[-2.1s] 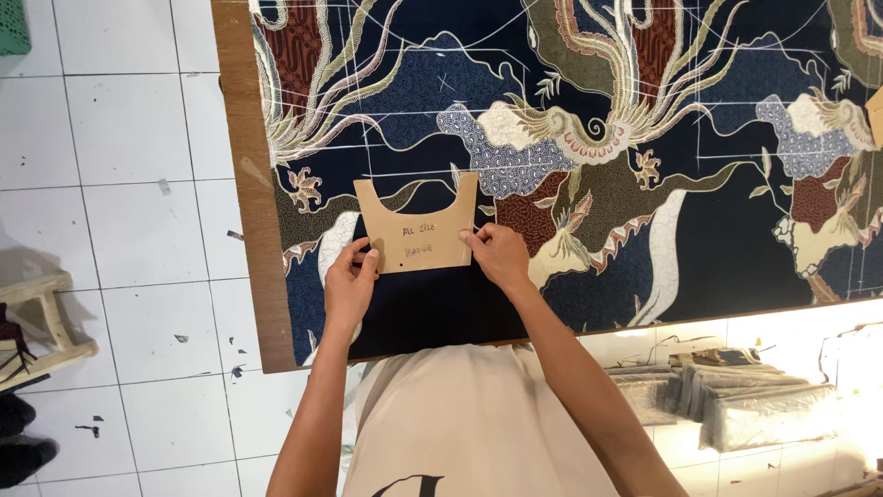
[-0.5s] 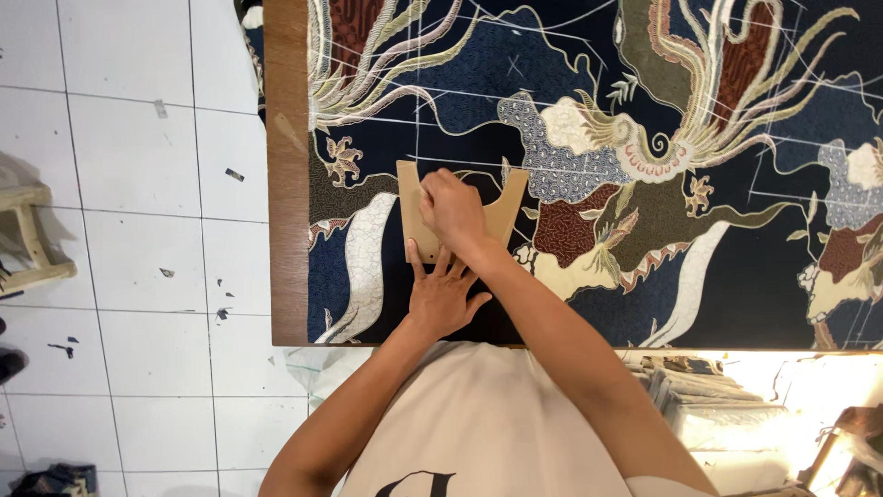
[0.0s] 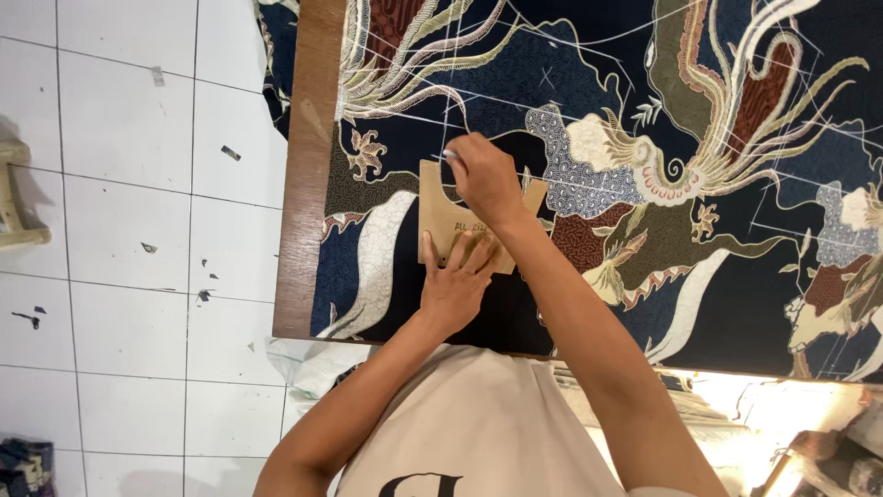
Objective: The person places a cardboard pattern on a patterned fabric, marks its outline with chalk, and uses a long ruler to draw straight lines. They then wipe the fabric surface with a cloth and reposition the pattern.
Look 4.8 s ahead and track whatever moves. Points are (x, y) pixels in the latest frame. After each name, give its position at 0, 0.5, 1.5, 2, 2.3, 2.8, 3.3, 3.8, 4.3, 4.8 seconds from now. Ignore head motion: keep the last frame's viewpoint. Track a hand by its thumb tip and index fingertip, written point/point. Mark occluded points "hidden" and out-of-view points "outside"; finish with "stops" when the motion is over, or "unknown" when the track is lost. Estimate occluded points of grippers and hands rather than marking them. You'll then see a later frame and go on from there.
small white tailor's chalk: (448, 155) (437, 196) (415, 272) (458, 248) (483, 234) (524, 211) (534, 191) (552, 181) (550, 183) (558, 187)
left hand: (486, 281)/(498, 247) (498, 297)/(496, 254) (498, 291)/(501, 248) stops
right hand: (448, 155)/(450, 150) (422, 162)/(421, 158) (415, 278)/(417, 272) (480, 214)/(480, 208) (500, 218)/(500, 217) (520, 209)/(526, 200) (530, 190)/(539, 176) (554, 183)/(556, 173) (564, 187)/(558, 186) (554, 185)/(561, 181)

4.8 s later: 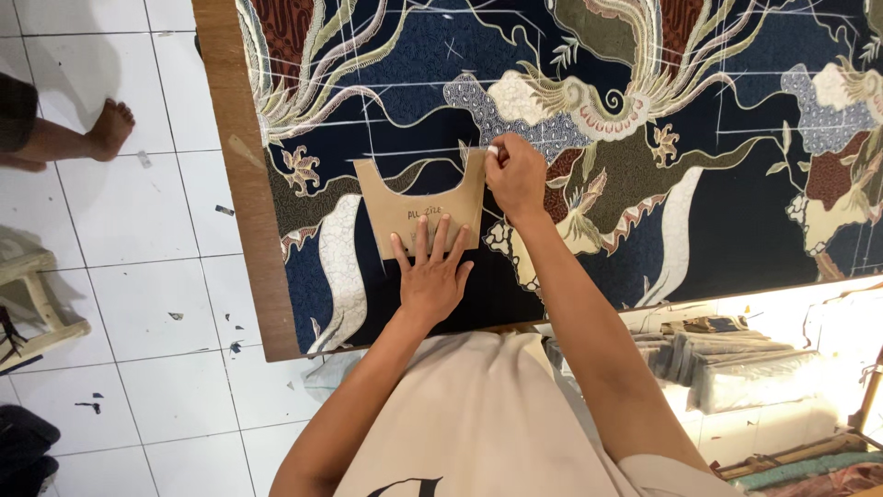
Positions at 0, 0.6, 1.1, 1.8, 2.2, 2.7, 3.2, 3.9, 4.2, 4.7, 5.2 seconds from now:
U-notched brown cardboard pattern: (424, 221) (421, 212) (427, 208) (427, 207) (411, 208) (530, 286) (668, 306) (838, 300) (844, 240) outside outside
small white tailor's chalk: (493, 150) (484, 262) hidden hidden (553, 342) hidden hidden hidden outside outside outside
left hand: (469, 263)/(464, 227) (428, 247)/(442, 220) (385, 253)/(411, 218) (386, 233)/(416, 210) (406, 232)/(411, 197) (559, 319)/(561, 318) (745, 348)/(740, 351) outside outside outside outside
right hand: (488, 149)/(493, 144) (488, 271)/(486, 264) (403, 272)/(392, 263) (563, 255)/(555, 249) (557, 343)/(551, 339) (642, 365)/(632, 367) (775, 387)/(761, 378) outside outside outside outside

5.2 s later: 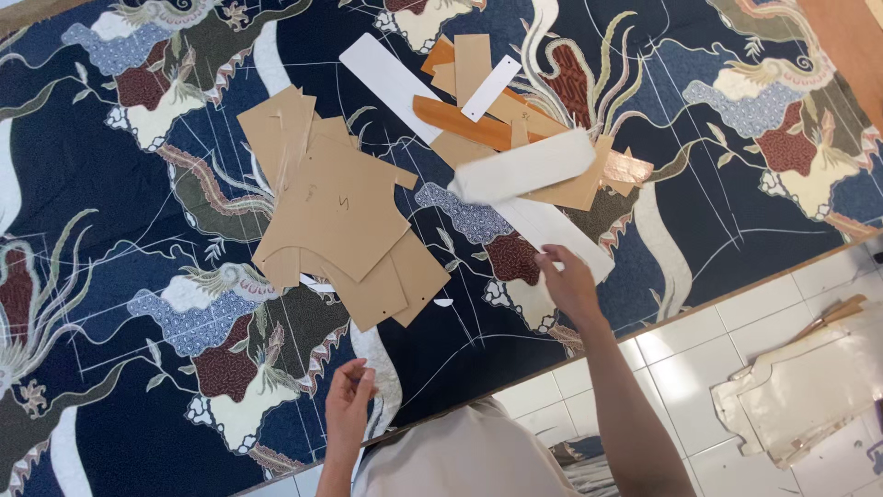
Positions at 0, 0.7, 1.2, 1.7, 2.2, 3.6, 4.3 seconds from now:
long white ruler strip with brown middle band: (466, 153) (426, 165) (112, 357) (109, 470) (110, 473) (164, 389) (168, 387)
short white pattern with clipped corners: (524, 166) (529, 132) stops
left hand: (369, 373)/(366, 362) (384, 406)/(384, 399) (225, 482)/(247, 469) outside outside outside outside
right hand: (541, 257)/(545, 247) (494, 295)/(489, 290) (297, 417)/(296, 406) (278, 401)/(290, 395) (255, 378)/(272, 363) (270, 342)/(286, 339) (269, 342)/(285, 341)

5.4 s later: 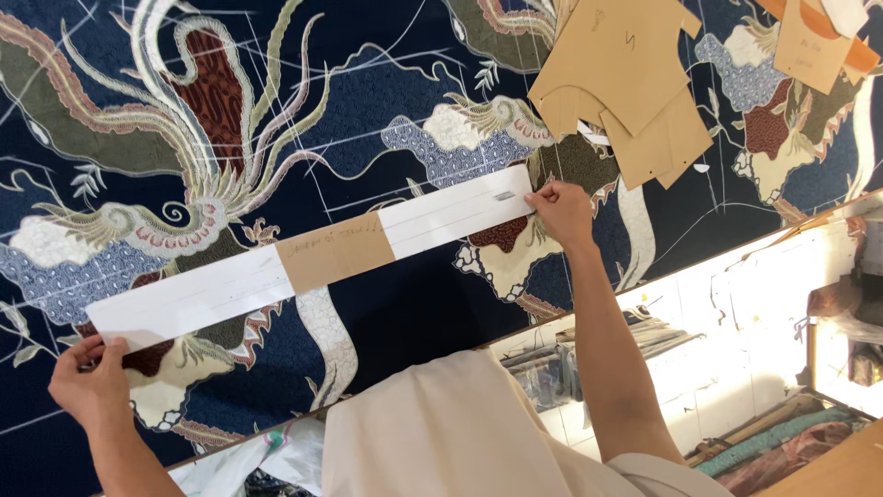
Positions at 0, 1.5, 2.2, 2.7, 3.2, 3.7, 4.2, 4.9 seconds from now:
small white tailor's chalk: hidden hidden hidden hidden (519, 224) (458, 279) (501, 242) (551, 198)
left hand: (120, 345)/(104, 344) (118, 343)/(100, 346) (123, 340)/(106, 342) (118, 339)/(102, 345) (294, 311)/(275, 287) (357, 299)/(345, 267) (191, 323)/(163, 316) (123, 342)/(102, 340)
right hand: (529, 198)/(538, 201) (531, 199)/(543, 200) (530, 195)/(541, 197) (529, 198)/(538, 202) (525, 228)/(526, 216) (445, 285)/(445, 279) (540, 197)/(540, 199) (527, 197)/(543, 203)

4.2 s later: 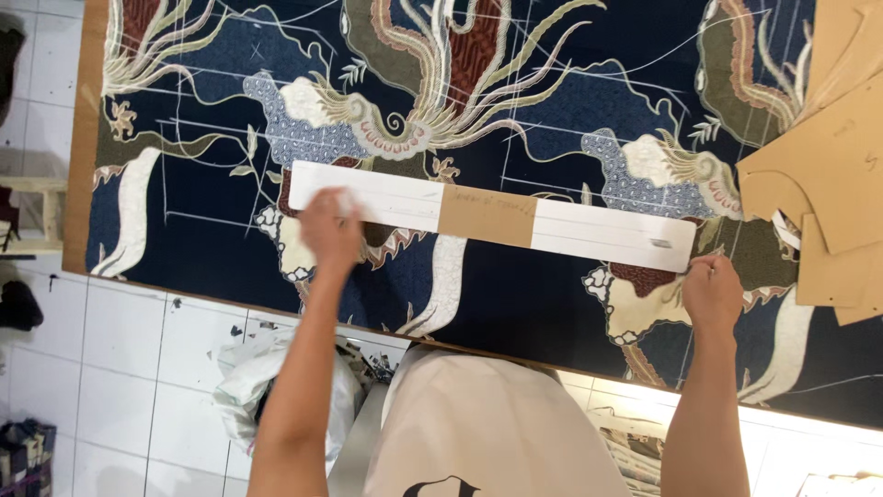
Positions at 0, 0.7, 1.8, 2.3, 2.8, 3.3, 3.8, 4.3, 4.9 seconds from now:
small white tailor's chalk: (640, 280) (706, 269) (708, 268) (708, 269) (711, 271) (710, 269) (710, 270) (715, 271) (617, 267)
left hand: (355, 210)/(341, 194) (301, 199)/(289, 190) (304, 200)/(289, 193) (301, 201)/(287, 196) (304, 199)/(290, 193) (304, 199)/(289, 193) (303, 200)/(288, 193) (304, 197)/(286, 184) (466, 288)/(470, 270)
right hand: (697, 261)/(694, 264) (680, 257)/(693, 271) (678, 257)/(693, 269) (676, 254)/(691, 265) (683, 258)/(695, 274) (681, 257)/(694, 274) (679, 254)/(693, 269) (693, 257)/(704, 263) (618, 267)/(624, 263)

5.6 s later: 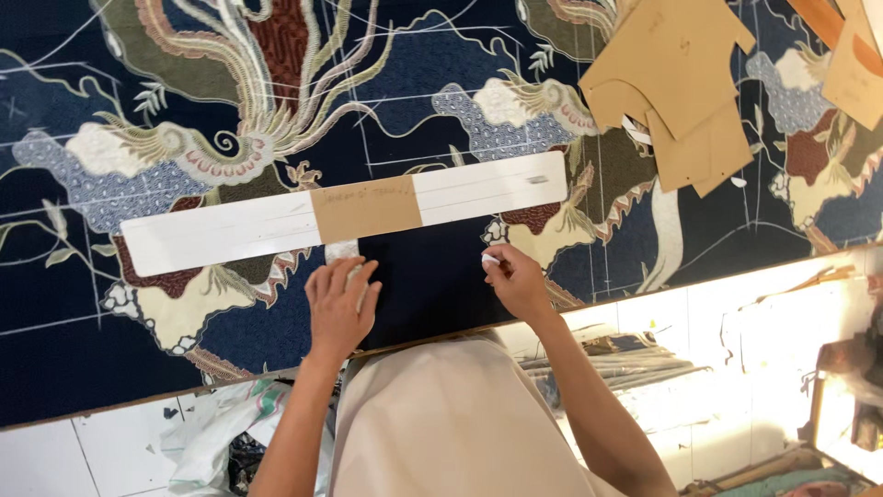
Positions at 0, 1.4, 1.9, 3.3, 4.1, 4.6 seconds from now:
small white tailor's chalk: (490, 258) (485, 230) (364, 174) hidden hidden (590, 151)
left hand: (377, 285)/(372, 263) (365, 235)/(358, 205) (350, 249)/(339, 213) (354, 254)/(344, 223) (471, 231)/(467, 198) (501, 203)/(500, 187)
right hand: (486, 263)/(485, 256) (481, 219)/(483, 214) (368, 178)/(367, 176) (279, 203)/(264, 194) (452, 176)/(443, 170) (594, 151)/(593, 147)

